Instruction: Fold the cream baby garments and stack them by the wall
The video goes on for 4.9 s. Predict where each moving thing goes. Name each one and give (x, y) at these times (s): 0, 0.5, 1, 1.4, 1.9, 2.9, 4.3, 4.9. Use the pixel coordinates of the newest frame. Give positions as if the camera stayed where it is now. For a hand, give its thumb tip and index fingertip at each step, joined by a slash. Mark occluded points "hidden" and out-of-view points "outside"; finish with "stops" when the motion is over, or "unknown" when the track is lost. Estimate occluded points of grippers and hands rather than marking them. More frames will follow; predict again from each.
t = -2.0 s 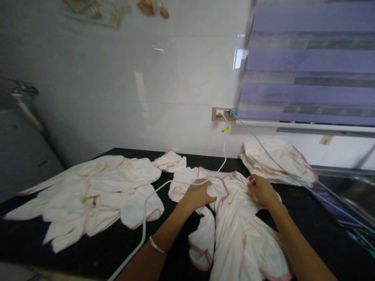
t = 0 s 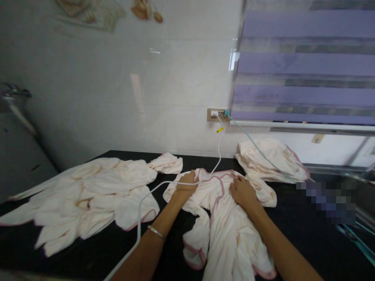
cream long-sleeved garment with pink trim: (226, 219) (226, 212) (226, 214) (226, 215) (224, 215) (226, 217) (230, 234) (237, 239)
left hand: (197, 178)/(194, 178) (204, 162)/(202, 166) (209, 178)/(206, 172) (208, 185)/(205, 174) (215, 191)/(214, 194) (211, 186)/(207, 177) (198, 232)/(202, 212) (182, 225)/(173, 235)
right hand: (233, 185)/(234, 180) (231, 186)/(233, 179) (230, 186)/(235, 176) (232, 180)/(235, 173) (234, 184)/(237, 173) (225, 189)/(231, 179) (228, 254)/(221, 231) (252, 232)/(243, 219)

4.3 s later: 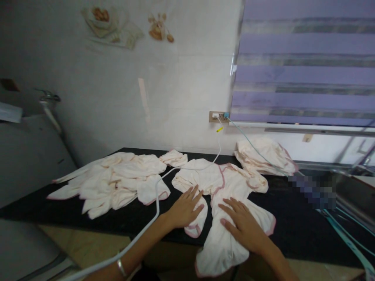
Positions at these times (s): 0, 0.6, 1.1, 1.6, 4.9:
cream long-sleeved garment with pink trim: (226, 209) (231, 211) (234, 207) (230, 210) (210, 216)
left hand: (201, 207)/(204, 194) (189, 200)/(182, 208) (214, 181)/(216, 193) (220, 190)/(217, 186) unknown
right hand: (223, 221)/(218, 207) (242, 205)/(236, 198) (244, 201)/(239, 199) (248, 199)/(240, 195) (224, 185)/(225, 179)

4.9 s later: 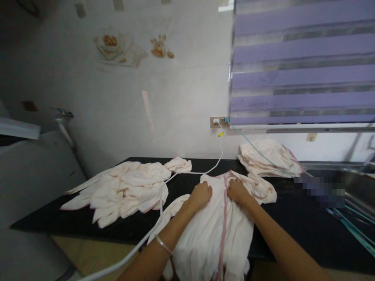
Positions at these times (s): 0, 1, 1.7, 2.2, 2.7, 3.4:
right hand: (230, 190)/(231, 185) (244, 178)/(243, 176) (232, 179)/(231, 169) (224, 176)/(226, 170) unknown

